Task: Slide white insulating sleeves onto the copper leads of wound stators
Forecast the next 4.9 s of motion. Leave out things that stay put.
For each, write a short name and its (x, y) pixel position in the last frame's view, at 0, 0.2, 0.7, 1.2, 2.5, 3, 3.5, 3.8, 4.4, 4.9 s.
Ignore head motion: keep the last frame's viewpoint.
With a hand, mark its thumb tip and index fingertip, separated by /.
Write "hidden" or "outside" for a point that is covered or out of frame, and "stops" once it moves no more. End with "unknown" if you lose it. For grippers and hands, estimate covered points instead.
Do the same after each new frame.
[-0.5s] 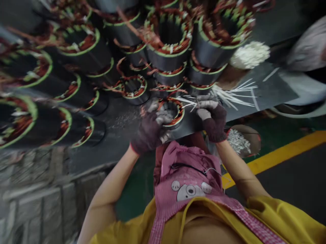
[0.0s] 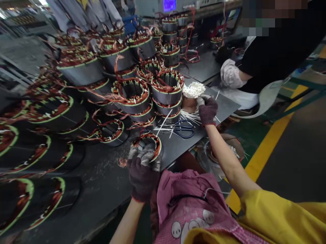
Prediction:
white insulating sleeve: (164, 123) (163, 123) (166, 120) (165, 121) (165, 121) (163, 123) (163, 126) (163, 128) (154, 118) (145, 115)
white insulating sleeve: hidden hidden (175, 126) (165, 159) (157, 152) (150, 149) (143, 145) (138, 143) stops
right hand: (199, 98)/(198, 97) (197, 98)/(197, 97) (190, 126)/(192, 123) (180, 177)/(181, 174) (156, 153)/(156, 151) (153, 148)/(158, 154) (165, 145)/(166, 145) (173, 135)/(172, 135) (207, 94)/(205, 94) (181, 176)/(179, 175)

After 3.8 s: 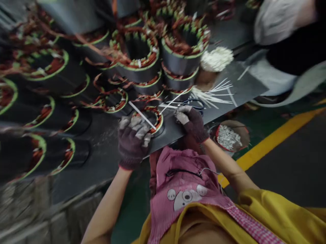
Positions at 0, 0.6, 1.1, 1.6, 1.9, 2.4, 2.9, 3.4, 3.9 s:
white insulating sleeve: (171, 103) (161, 90) (151, 85) (152, 86) stops
white insulating sleeve: hidden hidden (167, 131) (167, 140) (160, 126) (166, 138) (158, 131) (160, 132) hidden
left hand: (149, 133)/(151, 128) (154, 136)/(154, 127) (160, 132)/(155, 121) (159, 130)/(155, 119) (162, 130)/(154, 119) (159, 132)/(155, 121) (159, 132)/(153, 121) (157, 128)/(157, 128) (156, 129)/(157, 126)
right hand: (181, 112)/(180, 112) (232, 66)/(229, 66) (184, 154)/(182, 153) (183, 160)/(182, 158) (170, 147)/(172, 145) (181, 158)/(181, 157) (162, 138)/(165, 137) (161, 135)/(163, 136) (158, 131)/(160, 131)

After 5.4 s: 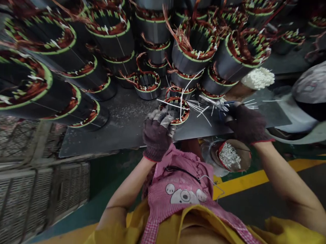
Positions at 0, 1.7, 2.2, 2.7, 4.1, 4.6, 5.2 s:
copper-wound stator: (175, 112) (176, 114) (174, 114) (173, 114) (138, 78) (135, 80) (132, 81)
dark blue scissors: (220, 107) (213, 114) (219, 113) (226, 113) stops
right hand: (223, 117)/(225, 112) (214, 112)/(214, 112) unknown

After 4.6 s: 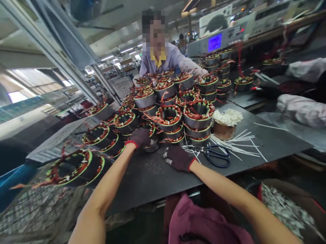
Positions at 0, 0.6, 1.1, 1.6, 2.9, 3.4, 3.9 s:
copper-wound stator: (138, 143) (138, 143) (129, 146) stops
copper-wound stator: hidden (228, 101) (228, 101) (228, 101) (224, 104) (208, 130) (183, 172)
right hand: (165, 160)/(164, 158) (168, 160)/(166, 158) (165, 160)/(165, 158) (165, 159)/(161, 158) (234, 84)/(229, 92) unknown

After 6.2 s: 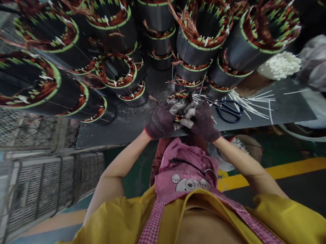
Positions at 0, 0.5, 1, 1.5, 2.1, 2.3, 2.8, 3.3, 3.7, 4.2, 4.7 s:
white insulating sleeve: hidden hidden (287, 90) (197, 130) (193, 119) (193, 120) (196, 116) (199, 111) (202, 107) (205, 99) hidden
left hand: (182, 124)/(184, 108) (181, 119)/(183, 112) (182, 121)/(182, 112) (184, 121)/(182, 110) (186, 115)/(185, 111) (187, 116)/(188, 116) (187, 117)/(189, 115) (187, 118)/(186, 112) (194, 118)/(187, 107) (178, 116)/(184, 119) unknown
right hand: (179, 120)/(182, 120) (267, 88)/(263, 86) (283, 91)/(276, 85) (209, 151)/(206, 151) (195, 122)/(192, 121) (195, 122)/(194, 124) (192, 117)/(191, 117) (193, 117)/(192, 122) (202, 109)/(196, 102) (199, 117)/(194, 117) (276, 73)/(272, 74)

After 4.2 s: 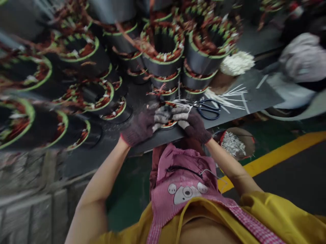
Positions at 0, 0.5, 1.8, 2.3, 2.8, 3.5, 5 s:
white insulating sleeve: (181, 104) hidden (191, 99) stops
white insulating sleeve: hidden hidden (181, 133) (176, 127) stops
right hand: (179, 121)/(175, 122) (237, 70)/(235, 71) (195, 154)/(194, 153) (178, 131)/(175, 131) (177, 127)/(177, 128) stops

